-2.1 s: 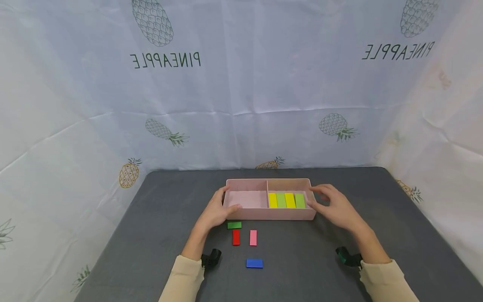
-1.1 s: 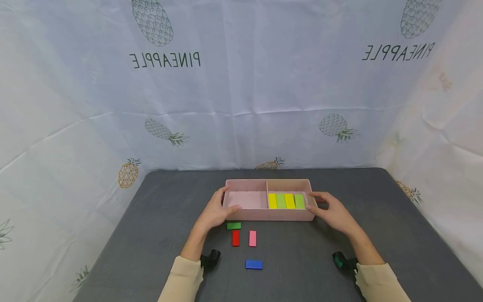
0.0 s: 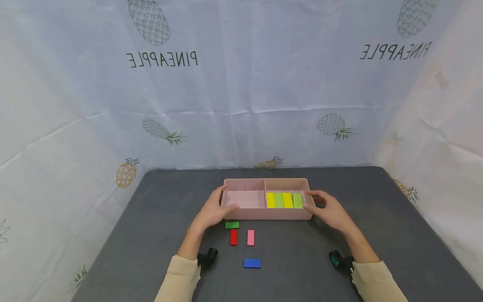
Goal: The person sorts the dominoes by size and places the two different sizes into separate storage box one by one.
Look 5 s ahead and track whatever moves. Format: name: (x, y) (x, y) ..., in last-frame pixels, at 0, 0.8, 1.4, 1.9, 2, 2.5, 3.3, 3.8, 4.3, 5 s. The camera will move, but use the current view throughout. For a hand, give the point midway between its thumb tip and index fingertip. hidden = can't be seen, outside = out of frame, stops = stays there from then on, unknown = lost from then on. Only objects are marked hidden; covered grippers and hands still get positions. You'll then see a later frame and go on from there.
red domino: (234, 237) (234, 237) (234, 237) (234, 237) (234, 237) (235, 240) (236, 240) (239, 240) (245, 231) (251, 210)
left hand: (231, 196) (227, 201) (224, 213) (233, 232) (235, 235) (239, 245) (240, 245) (243, 243) (248, 235) (254, 213)

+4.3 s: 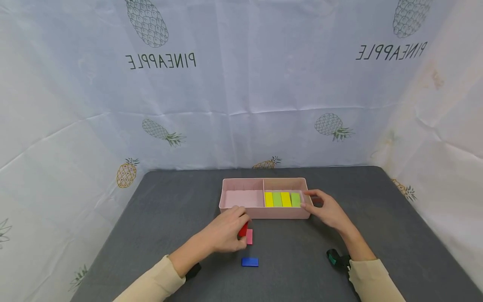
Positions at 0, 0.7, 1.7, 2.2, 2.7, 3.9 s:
red domino: (243, 230) (249, 209) (251, 193) (253, 193) (255, 195) (259, 200)
left hand: (246, 234) (252, 213) (254, 194) (257, 195) (258, 200) (260, 198)

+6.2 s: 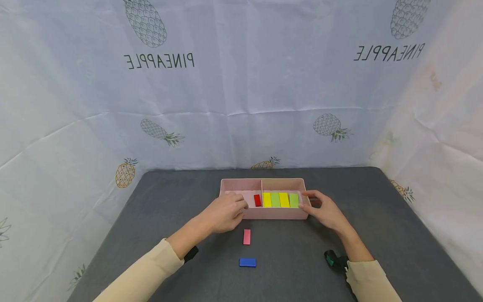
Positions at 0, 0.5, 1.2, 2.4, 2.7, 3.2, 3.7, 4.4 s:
dark green domino: hidden hidden hidden (234, 235) (234, 234) (233, 236) (236, 231) (235, 221)
left hand: (245, 215) (239, 226) (234, 238) (235, 238) (237, 237) (236, 239) (238, 236) (238, 226)

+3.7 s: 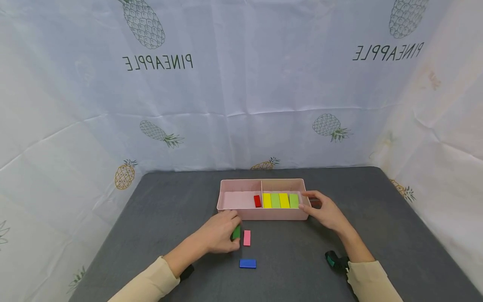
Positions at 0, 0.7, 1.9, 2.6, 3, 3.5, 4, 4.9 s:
dark green domino: (235, 232) (235, 222) (242, 199) (245, 194) (247, 196) (250, 197) (253, 199) (251, 201)
left hand: (238, 237) (238, 227) (245, 202) (248, 197) (250, 198) (251, 200) (255, 204) (255, 194)

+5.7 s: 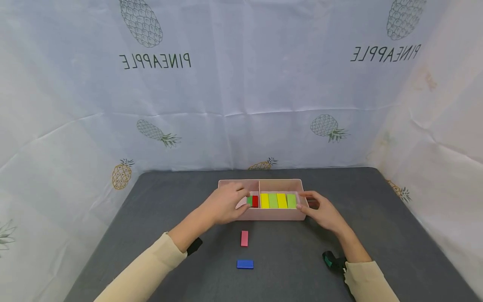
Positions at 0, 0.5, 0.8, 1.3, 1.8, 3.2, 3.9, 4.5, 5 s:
pink domino: (244, 238) (244, 238) (244, 238) (244, 238) (244, 237) (245, 239) (243, 228) (241, 215) (240, 205)
left hand: (248, 205) (249, 217) (248, 224) (250, 233) (250, 240) (247, 241) (246, 230) (242, 217) (244, 206)

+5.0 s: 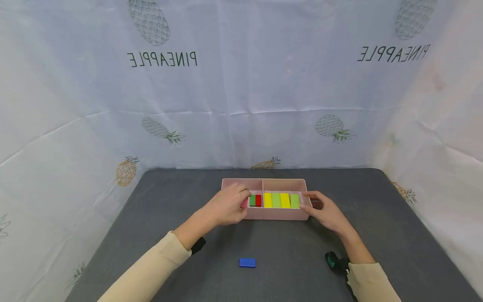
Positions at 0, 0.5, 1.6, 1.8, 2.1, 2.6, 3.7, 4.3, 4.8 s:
left hand: (248, 205) (247, 198) (247, 198) (247, 198) (249, 201) (251, 196) (250, 206) (254, 220) (258, 237)

